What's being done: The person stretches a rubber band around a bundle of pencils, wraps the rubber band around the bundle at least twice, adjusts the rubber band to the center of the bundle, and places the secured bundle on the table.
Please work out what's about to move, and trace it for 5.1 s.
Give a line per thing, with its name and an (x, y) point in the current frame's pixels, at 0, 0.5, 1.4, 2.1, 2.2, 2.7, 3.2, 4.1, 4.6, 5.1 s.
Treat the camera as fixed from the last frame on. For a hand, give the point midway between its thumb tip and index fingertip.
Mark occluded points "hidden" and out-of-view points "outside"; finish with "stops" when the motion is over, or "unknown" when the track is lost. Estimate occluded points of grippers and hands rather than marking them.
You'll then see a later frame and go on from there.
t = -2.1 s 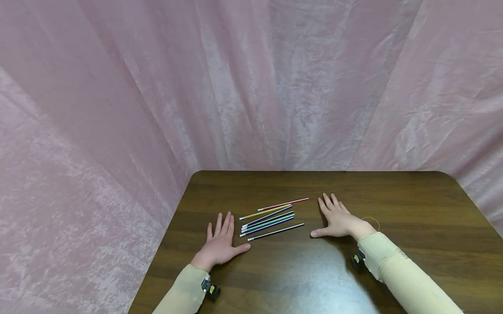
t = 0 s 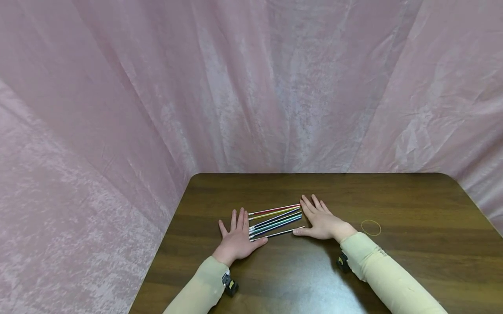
right hand: (295, 215) (295, 214) (293, 218) (298, 227) (299, 226) (282, 222) (279, 225) (281, 227) stops

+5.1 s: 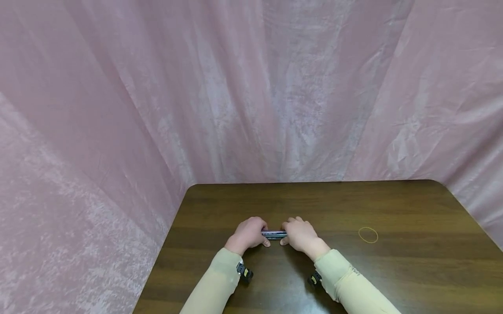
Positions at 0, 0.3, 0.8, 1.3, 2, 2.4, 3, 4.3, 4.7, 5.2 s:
bundle of colored pencils: (274, 235) (274, 235) (275, 229) (277, 225) (274, 221) (273, 223) (274, 224) (277, 224) stops
left hand: (266, 240) (266, 239) (270, 231) (274, 226) (269, 224) (269, 225) (269, 226) (272, 225) (272, 226) (272, 221)
right hand: (279, 237) (282, 239) (282, 234) (284, 227) (295, 217) (303, 219) (300, 225) (298, 224) (298, 224) (299, 220)

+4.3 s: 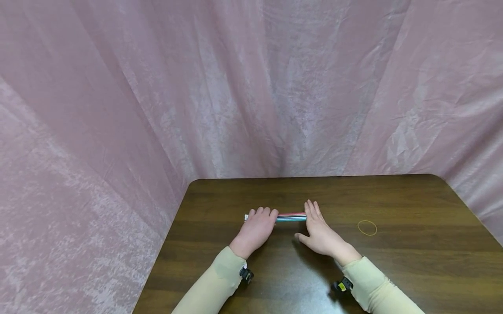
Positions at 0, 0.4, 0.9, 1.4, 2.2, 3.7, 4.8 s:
right hand: (298, 218) (298, 218) (299, 213) (304, 212) (307, 220) (338, 221) unknown

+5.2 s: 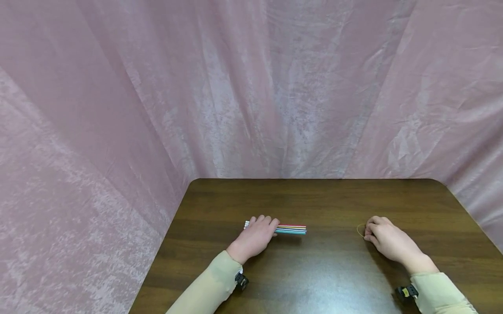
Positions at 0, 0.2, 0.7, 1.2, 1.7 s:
yellow rubber band: (362, 230) (363, 231) (361, 227) (339, 221) (315, 215)
right hand: (362, 238) (362, 237) (359, 228) (339, 219) (316, 216)

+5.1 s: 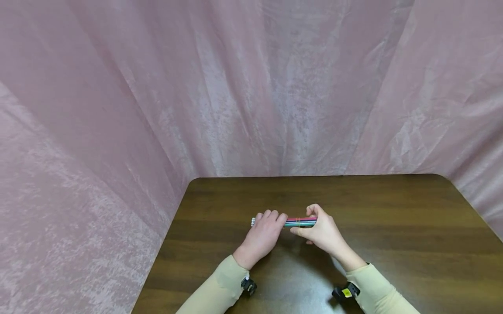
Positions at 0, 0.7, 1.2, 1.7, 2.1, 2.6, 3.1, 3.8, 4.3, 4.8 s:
bundle of colored pencils: (286, 222) (277, 211) (274, 212) (274, 209) (271, 203) (276, 204) (281, 217) (286, 221) (290, 222) (293, 219)
yellow rubber band: (299, 223) (290, 216) (291, 223) (283, 217) (284, 211) (292, 214) (295, 221) (301, 225) (305, 223) (309, 219)
left hand: (280, 222) (274, 213) (271, 216) (271, 215) (270, 206) (272, 205) (274, 215) (277, 219) (279, 223) (284, 219)
right hand: (296, 223) (290, 225) (291, 248) (280, 236) (297, 215) (305, 207) (297, 217) (298, 222) (305, 225) (308, 216)

